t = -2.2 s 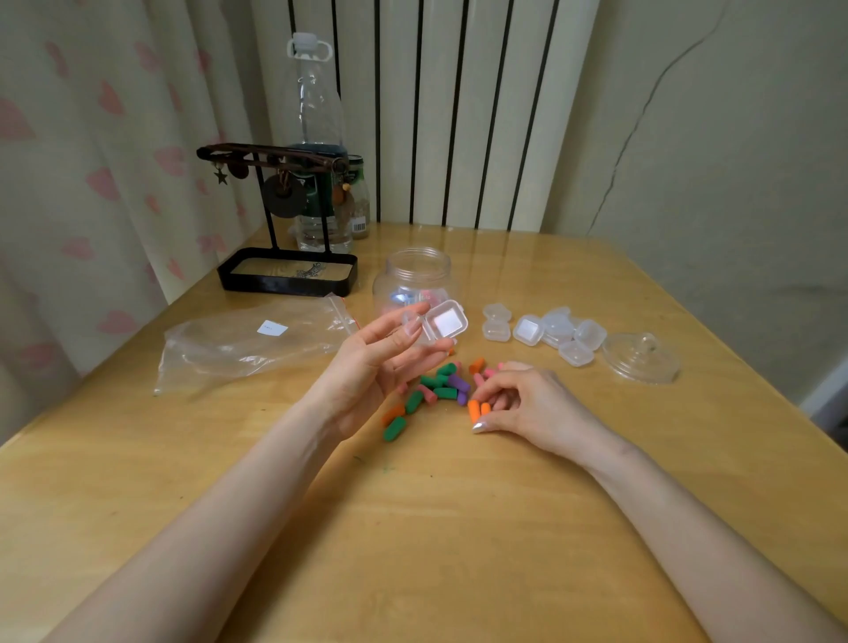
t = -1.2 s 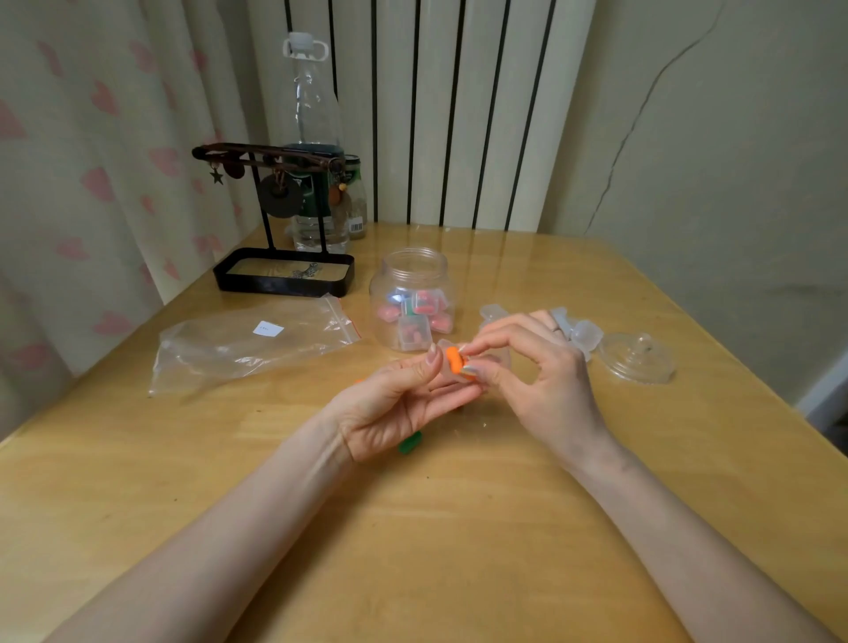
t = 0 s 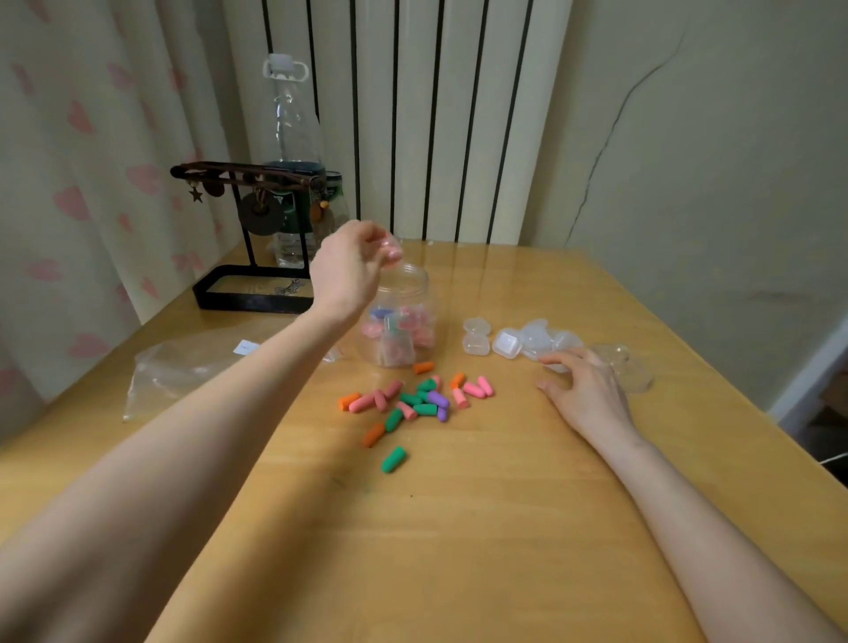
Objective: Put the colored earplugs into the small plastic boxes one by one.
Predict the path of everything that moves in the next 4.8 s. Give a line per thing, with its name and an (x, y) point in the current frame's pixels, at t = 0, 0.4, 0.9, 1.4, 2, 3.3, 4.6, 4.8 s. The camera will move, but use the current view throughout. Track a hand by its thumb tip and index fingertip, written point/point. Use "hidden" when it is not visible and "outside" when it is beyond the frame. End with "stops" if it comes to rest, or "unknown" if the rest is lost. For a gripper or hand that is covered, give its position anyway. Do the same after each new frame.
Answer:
small clear square plastic box: (388, 248) (396, 344) stops
small clear square plastic box: (555, 363) (545, 367) (450, 377) (451, 392) (451, 394) (440, 369) (452, 412) (452, 411)
left hand: (396, 246)/(386, 238) (396, 286)/(398, 285) (452, 387)/(469, 352) (466, 416)/(481, 366) (466, 400)/(483, 380) (462, 410)/(457, 342) (463, 446)/(461, 386) (459, 439)/(458, 391)
right hand: (542, 384)/(540, 361) (537, 377)/(543, 356) (458, 395)/(439, 356) (465, 392)/(444, 354) (454, 395)/(445, 364) (465, 365)/(462, 360) (443, 427)/(431, 413) (445, 424)/(425, 409)

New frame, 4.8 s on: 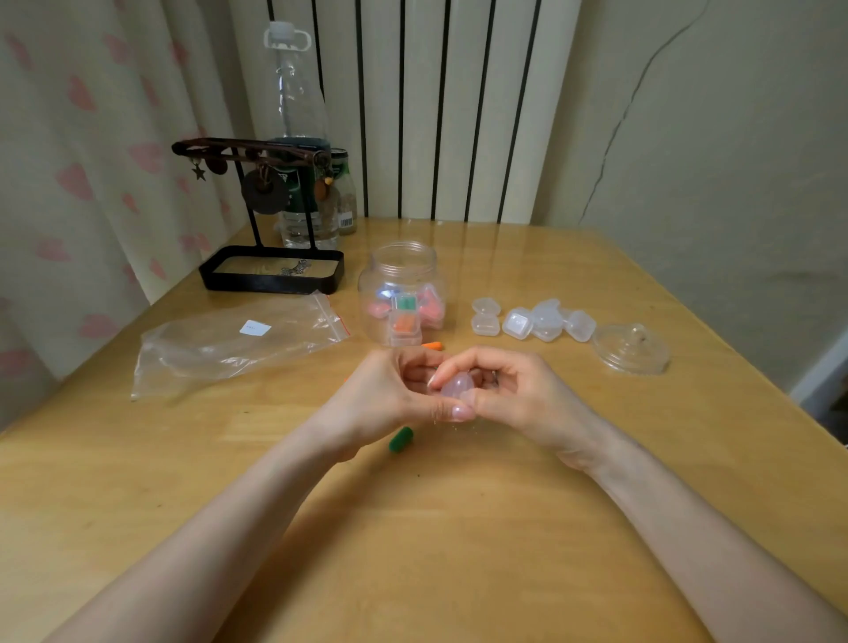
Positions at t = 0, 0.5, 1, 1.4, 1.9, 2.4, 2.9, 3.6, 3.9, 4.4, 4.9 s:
small clear square plastic box: (458, 390) (457, 391) (465, 372) (459, 366) (462, 370) (453, 369) (456, 366) (458, 368) (456, 365) (461, 384) (462, 365)
left hand: (467, 420)/(466, 372) (466, 427)/(456, 392) (471, 405)/(468, 376) (470, 396)/(460, 362) (473, 404)/(466, 369) (463, 360)/(479, 374) (457, 348)/(480, 360) (452, 362)/(483, 359) (454, 370)/(477, 337) (468, 398)/(480, 361) (470, 368)/(475, 352)
right hand: (452, 405)/(431, 389) (463, 409)/(430, 403) (468, 377)/(438, 351) (453, 376)/(435, 343) (463, 379)/(471, 347) (448, 398)/(457, 353) (448, 398)/(448, 342) (452, 395)/(453, 352) (465, 391)/(464, 363) (454, 413)/(465, 381) (459, 391)/(450, 359)

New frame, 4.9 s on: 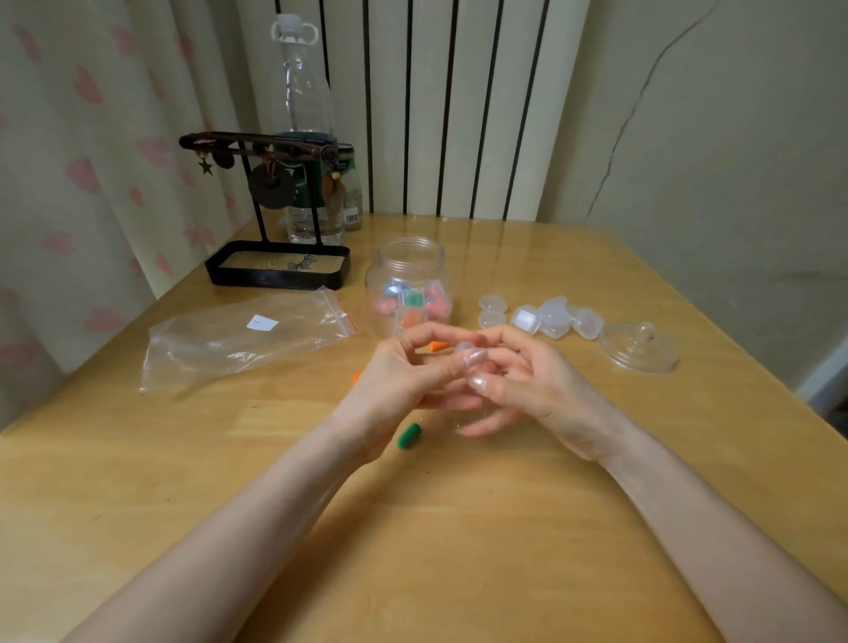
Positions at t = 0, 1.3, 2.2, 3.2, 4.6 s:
small clear square plastic box: (472, 362) (492, 353) (471, 359) (466, 373) (382, 297)
green earplug: (409, 436) (409, 436) (409, 436) hidden (415, 409)
left hand: (481, 364)/(485, 348) (493, 358)/(478, 314) (488, 384)/(472, 339) (479, 385)/(485, 346) (358, 282)/(372, 288)
right hand: (470, 387)/(459, 356) (487, 348)/(484, 316) (482, 375)/(477, 355) (465, 372)/(460, 344) (415, 414)/(414, 407)

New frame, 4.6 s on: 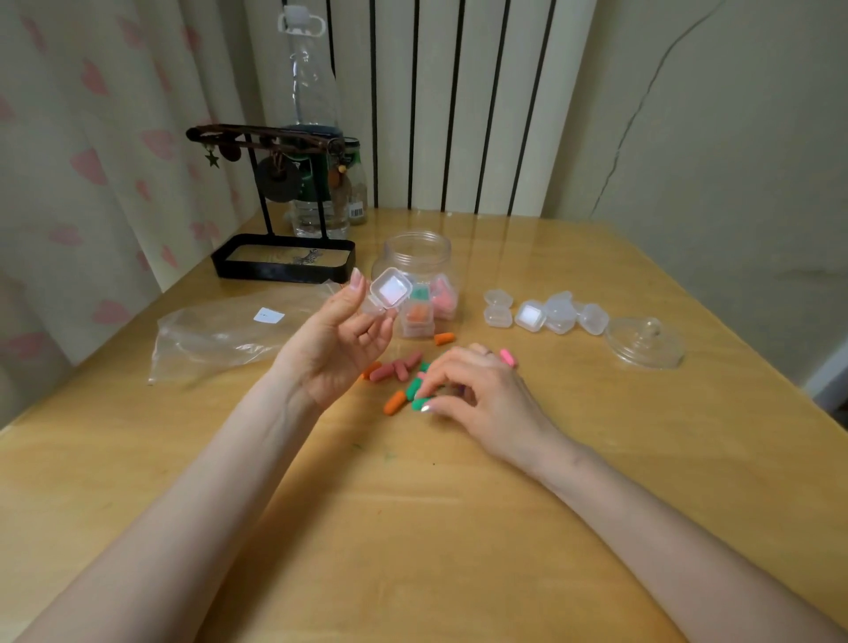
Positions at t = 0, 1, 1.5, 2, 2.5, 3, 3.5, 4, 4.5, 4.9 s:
small clear square plastic box: (390, 289) (421, 330) (452, 368) (446, 377) (400, 223) (426, 279) stops
green earplug: (421, 402) (449, 347) (453, 373) (448, 383) (437, 330) (426, 282) stops
green earplug: (413, 388) (466, 348) (481, 326) (440, 375) (433, 324) (426, 276) stops
small clear round plastic box: (560, 317) (560, 317) (560, 317) (560, 317) (558, 316) (557, 315) (479, 345) (475, 352) (472, 351) (472, 362)
left hand: (366, 274)/(380, 280) (408, 296)/(419, 316) (436, 325)/(445, 351) (452, 346)/(465, 368) (418, 224)/(408, 219) (411, 277)/(411, 264) (477, 347)/(481, 346) (476, 352)/(494, 344) (485, 343)/(486, 355) (483, 374)/(490, 353)
right hand: (422, 406)/(421, 400) (457, 355)/(461, 345) (478, 336)/(472, 315) (448, 367)/(445, 352) (541, 348)/(539, 302) (559, 350)/(550, 323) (469, 367)/(483, 318) (467, 377)/(466, 332) (458, 389)/(459, 320) (459, 385)/(464, 335)

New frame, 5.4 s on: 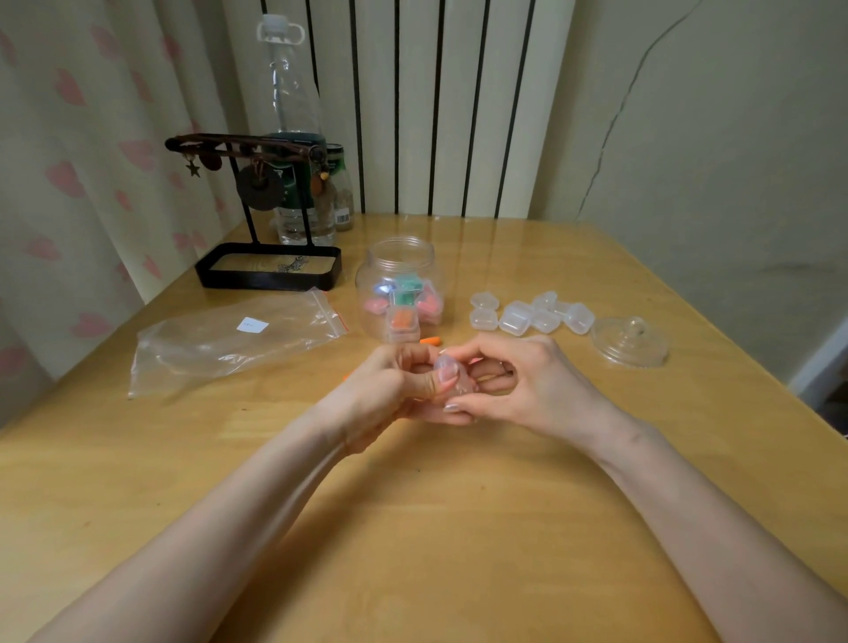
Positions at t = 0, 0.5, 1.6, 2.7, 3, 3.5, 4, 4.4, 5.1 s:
small clear round plastic box: (452, 378) (461, 380) (416, 328) (437, 345) (447, 343) (442, 320) (373, 299) stops
pair of purple earplugs: hidden hidden (481, 347) (445, 348) (452, 345) (442, 318) (373, 299) stops
small clear round plastic box: (578, 317) (578, 317) (578, 317) (578, 317) (578, 317) (578, 317) (572, 322) (568, 325) (523, 317)
left hand: (462, 376)/(470, 383) (461, 374)/(487, 382) (410, 319)/(431, 312) (460, 375)/(462, 338) (447, 340)/(463, 328) (459, 335)/(459, 342) (394, 256)/(383, 235) (415, 333)/(425, 329) (457, 356)/(469, 360)
right hand: (450, 407)/(442, 364) (480, 338)/(464, 337) (478, 357)/(470, 344) (458, 344)/(463, 349) (439, 385)/(449, 276) (453, 367)/(454, 301) (563, 346)/(563, 311) (566, 345)/(573, 315) (511, 327)/(508, 292)

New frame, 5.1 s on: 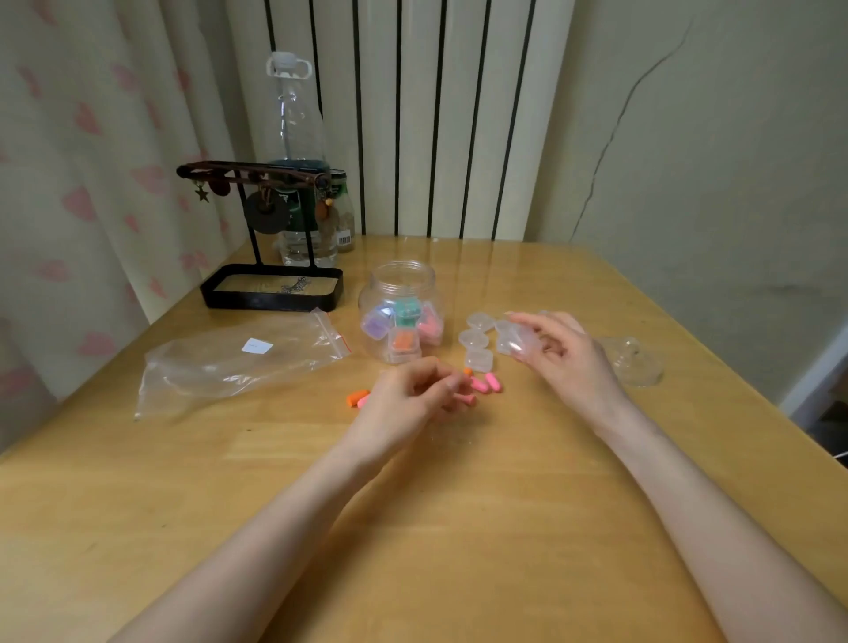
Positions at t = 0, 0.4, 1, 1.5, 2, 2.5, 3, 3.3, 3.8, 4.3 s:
small clear round plastic box: (522, 341) (459, 368) (457, 390) (456, 387) (456, 387) (458, 384) (464, 396) stops
left hand: (458, 379)/(470, 382) (467, 387)/(464, 343) (468, 386)/(465, 390) (453, 364)/(478, 388) (469, 371)/(480, 381) (465, 381)/(474, 383) (479, 387)/(483, 390) (471, 395)/(482, 384) (481, 394)/(481, 381) (480, 399)/(475, 384)
right hand: (510, 349)/(507, 316) (455, 380)/(467, 356) (446, 414)/(448, 369) (450, 414)/(447, 359) (447, 413)/(446, 346) (452, 404)/(440, 369) (454, 415)/(440, 389) (454, 416)/(442, 391) (466, 415)/(446, 386) (458, 420)/(449, 387)

